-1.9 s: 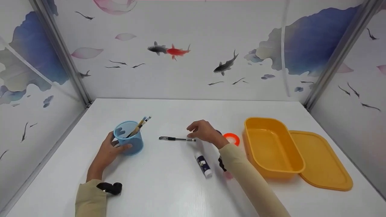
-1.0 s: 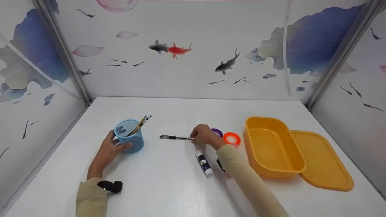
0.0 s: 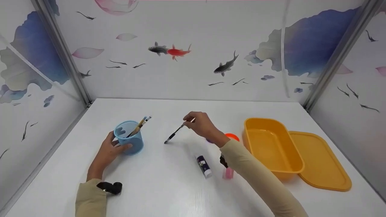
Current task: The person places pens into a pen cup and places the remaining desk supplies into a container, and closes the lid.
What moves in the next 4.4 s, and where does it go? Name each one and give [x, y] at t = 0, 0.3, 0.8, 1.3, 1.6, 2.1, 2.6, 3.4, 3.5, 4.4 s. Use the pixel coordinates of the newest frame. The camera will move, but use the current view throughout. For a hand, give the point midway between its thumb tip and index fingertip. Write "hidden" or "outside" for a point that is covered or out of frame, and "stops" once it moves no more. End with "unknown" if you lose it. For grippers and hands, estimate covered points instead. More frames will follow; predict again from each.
black gel pen: [176, 132] [178, 133] [159, 132] [148, 120] [141, 121] [137, 128] [133, 132] [136, 129] stops
right hand: [186, 124] [183, 121] [169, 119] [160, 112] [154, 111] [147, 119] [142, 128] [148, 135] [151, 137] [218, 130]

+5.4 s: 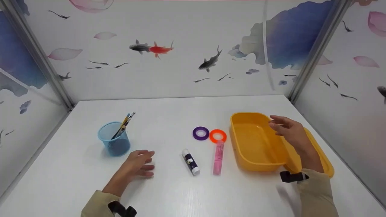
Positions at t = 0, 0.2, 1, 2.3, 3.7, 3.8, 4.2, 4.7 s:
black and white glue stick: [191, 162] [191, 162] [191, 163] [195, 160] [239, 140] [242, 141] [257, 144] [267, 145]
left hand: [154, 153] [165, 152] [187, 151] [197, 152] [241, 133] [244, 133] [259, 135] [267, 137]
right hand: [272, 120] [276, 123] [279, 130] stops

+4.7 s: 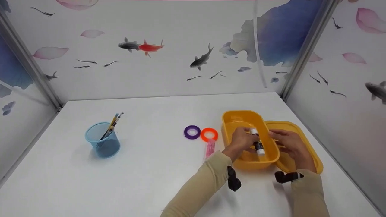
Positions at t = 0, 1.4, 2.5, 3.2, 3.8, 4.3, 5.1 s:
black and white glue stick: [258, 143] [264, 150] stops
pink glue tube: [210, 151] [210, 151] [210, 151] [207, 158] [217, 142] [237, 137] [254, 148]
left hand: [258, 135] [240, 132] [212, 143] [214, 148] [222, 133] [240, 129] [254, 142]

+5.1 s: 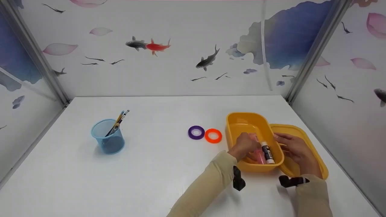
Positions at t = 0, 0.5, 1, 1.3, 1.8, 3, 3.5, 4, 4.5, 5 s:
purple tape roll: [196, 132] [196, 132] [196, 132] [196, 132] [196, 132] [197, 132] [205, 127] [219, 128] [236, 133] [247, 143]
left hand: [258, 145] [252, 129] [226, 117] [212, 118] [200, 123] [201, 131] [209, 128] [223, 129] [239, 135] [250, 145]

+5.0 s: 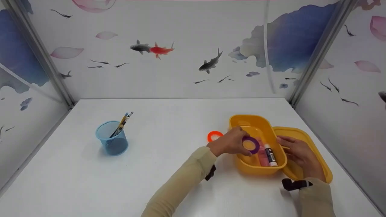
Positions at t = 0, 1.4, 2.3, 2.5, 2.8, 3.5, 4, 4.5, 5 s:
purple tape roll: [250, 145] [248, 158] stops
orange tape roll: [215, 137] [215, 137] [217, 138] [216, 139] [216, 138] [228, 127] [246, 133] [250, 141] [246, 146]
left hand: [253, 147] [223, 131] [221, 136] [221, 137] [222, 136] [233, 129] [250, 134] [254, 137] [238, 122]

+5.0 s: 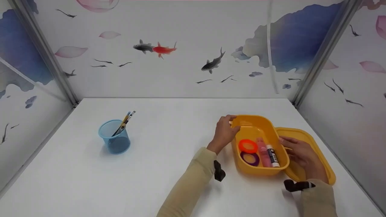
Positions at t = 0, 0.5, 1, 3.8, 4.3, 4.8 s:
yellow plastic lid: [304, 156] [304, 156] [304, 156] hidden [307, 123] [287, 122]
left hand: [240, 122] [237, 131] [238, 137] stops

